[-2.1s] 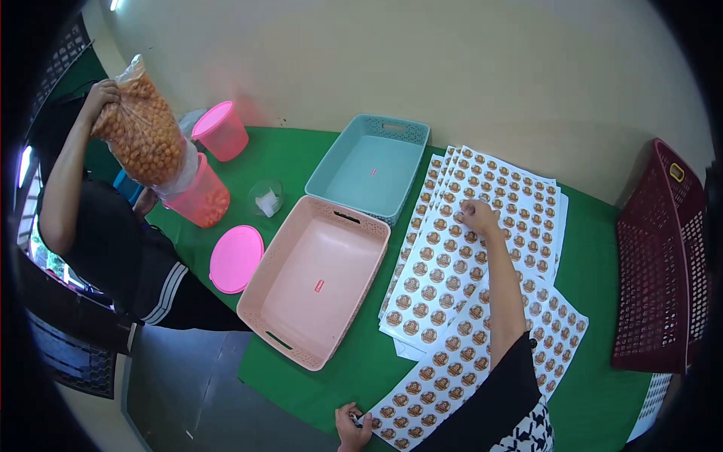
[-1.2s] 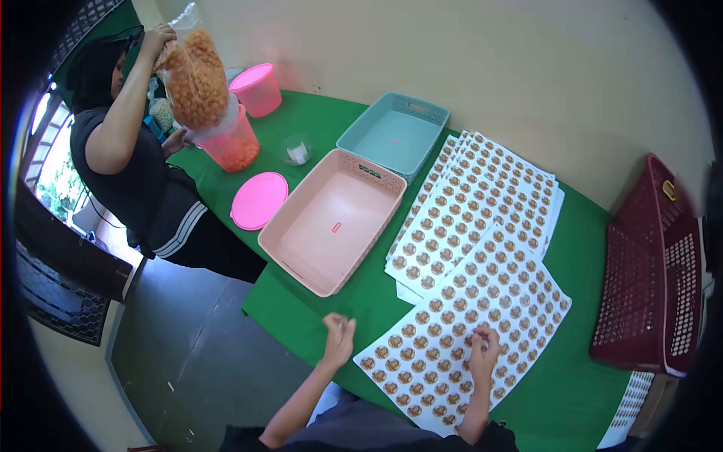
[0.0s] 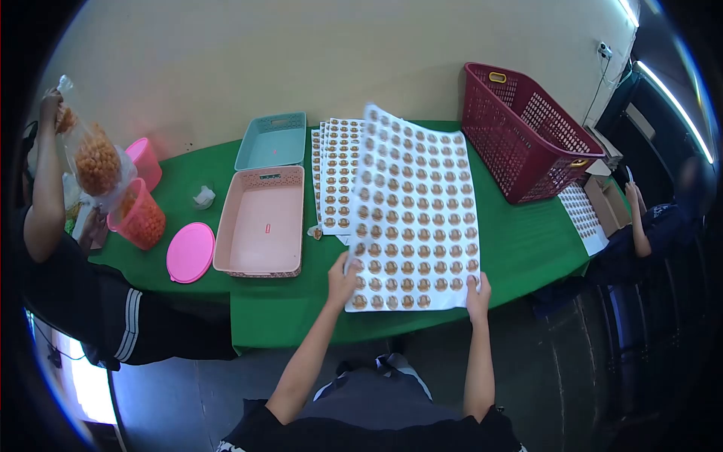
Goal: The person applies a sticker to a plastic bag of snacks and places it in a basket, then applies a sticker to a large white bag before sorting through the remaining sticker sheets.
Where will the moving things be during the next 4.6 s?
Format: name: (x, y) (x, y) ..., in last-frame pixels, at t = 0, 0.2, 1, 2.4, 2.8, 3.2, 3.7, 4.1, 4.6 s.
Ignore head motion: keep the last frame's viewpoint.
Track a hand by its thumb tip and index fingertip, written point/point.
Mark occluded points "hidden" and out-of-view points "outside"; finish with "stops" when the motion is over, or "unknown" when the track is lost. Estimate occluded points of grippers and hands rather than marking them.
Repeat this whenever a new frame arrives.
single sticker sheet: (413, 215) (396, 210) (388, 225) stops
round brown sticker: (424, 302) (417, 286) stops
left hand: (355, 262)/(356, 254) (346, 252)/(343, 246) (415, 304)/(404, 289) (413, 301)/(404, 289) (414, 300)/(410, 286) (413, 301)/(406, 292) (413, 301)/(406, 291) unknown
right hand: (472, 277)/(472, 272) (460, 260)/(460, 257) (428, 300)/(423, 284) stops

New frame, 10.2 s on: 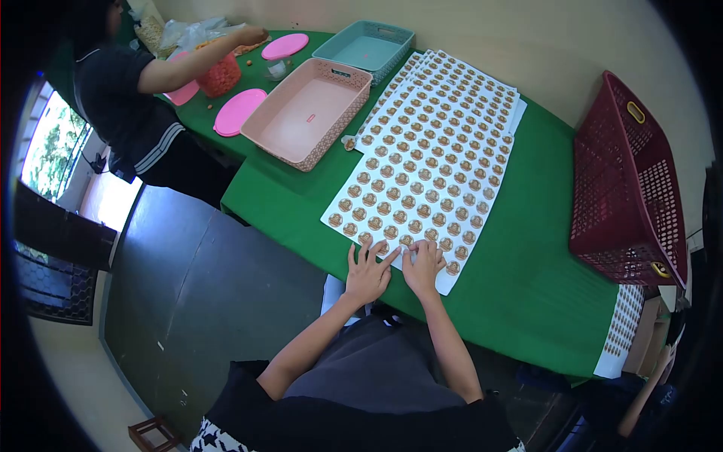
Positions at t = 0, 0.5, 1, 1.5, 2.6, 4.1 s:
right hand: (406, 252)/(413, 248) (406, 251)/(411, 248) (403, 249)/(408, 251) (408, 253)/(412, 255) (403, 259)/(403, 252) (417, 266)/(421, 264)

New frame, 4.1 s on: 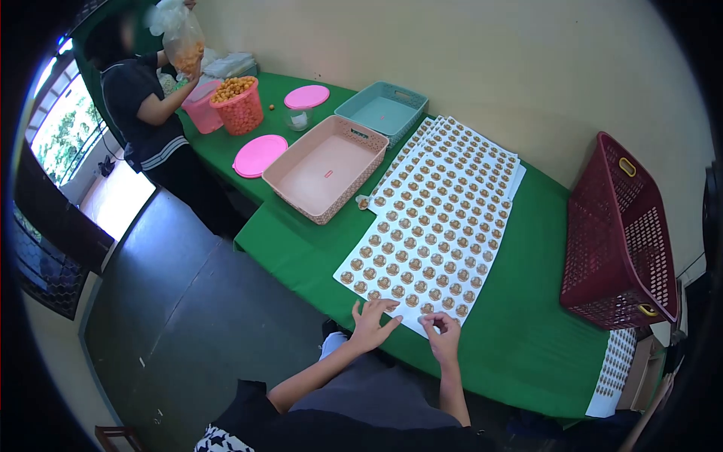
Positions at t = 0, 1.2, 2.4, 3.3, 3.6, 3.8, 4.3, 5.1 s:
single sticker sheet: (428, 241) (428, 241) (434, 241) (446, 200) (442, 196) (441, 198) (440, 201) (435, 215)
stack of sticker sheets: (456, 151) (456, 151) (456, 151) (475, 129) (475, 128) (475, 129) (470, 130) (467, 137)
round brown sticker: (428, 321) (401, 356) (502, 281) hidden hidden hidden hidden (495, 252)
left hand: (399, 320)/(395, 302) (398, 357)/(403, 353) (385, 225)/(381, 222) (404, 187)/(401, 177) (408, 173)/(393, 168) (404, 183)/(396, 174) (395, 189)/(386, 179) (387, 201)/(379, 196)
right hand: (421, 321)/(425, 320) (408, 349)/(395, 353) (474, 290)/(507, 280) (472, 234)/(498, 228) (471, 235)/(497, 229) (470, 236)/(495, 232) (470, 239)/(496, 234) (466, 253)/(495, 255)

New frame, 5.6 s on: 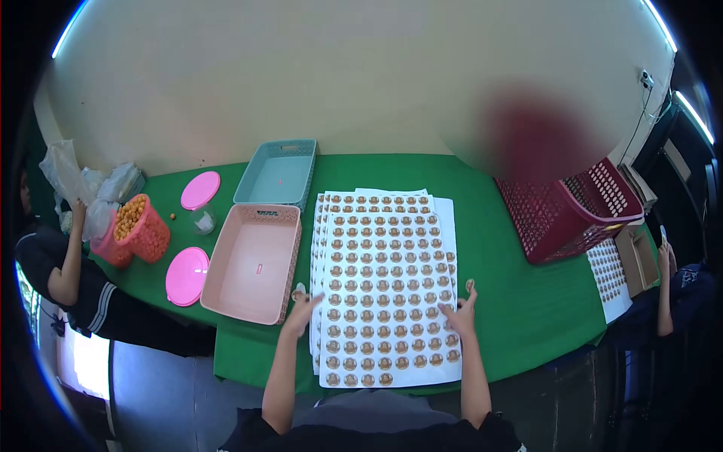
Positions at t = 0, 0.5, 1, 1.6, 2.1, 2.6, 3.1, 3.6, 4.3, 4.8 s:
single sticker sheet: (387, 297) (393, 294) (392, 238) (396, 234) (398, 233) (398, 265) (392, 290) (400, 276) (405, 270) (408, 288)
stack of sticker sheets: (381, 206) (389, 276) (385, 219) (389, 215) (394, 215) (395, 258) (390, 286) (398, 273) (403, 268) (405, 286)
round brown sticker: (470, 285) (462, 253) hidden hidden hidden (492, 285) (480, 314) (482, 308) (482, 303) (496, 321)
left hand: (321, 294)/(320, 292) (342, 285)/(341, 278) (311, 283)/(295, 258) (321, 280)/(317, 267) (331, 308)/(324, 296) (336, 321)/(332, 309) (342, 352)/(326, 335) (345, 334)/(329, 321) (348, 341)/(326, 326) (364, 364)/(334, 355)
right hand: (439, 307)/(471, 287) (441, 283)/(464, 253) (472, 282)/(510, 255) (477, 274)/(508, 255) (458, 304)/(481, 280) (455, 318)/(482, 287) (449, 338)/(479, 313) (453, 328)/(483, 306) (458, 323)/(483, 304) (470, 343)/(499, 321)

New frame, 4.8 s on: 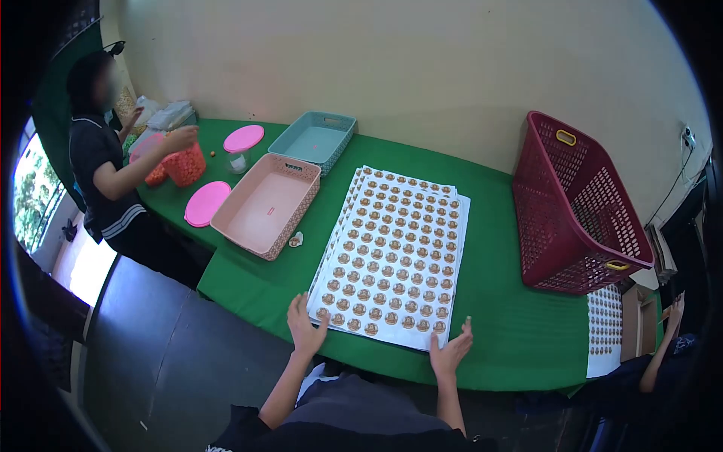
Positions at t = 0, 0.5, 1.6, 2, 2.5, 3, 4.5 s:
left hand: (327, 316)/(304, 296) (362, 339)/(376, 326) (321, 289)/(314, 290) (335, 264)/(338, 261) (330, 268)/(331, 270) (300, 282)/(307, 289) (328, 325)/(315, 322)
right hand: (435, 335)/(470, 323) (384, 343)/(385, 323) (443, 331)/(464, 318) (398, 338)/(425, 306) (387, 331)/(386, 296) (391, 326)/(380, 296) (405, 348)/(405, 320)

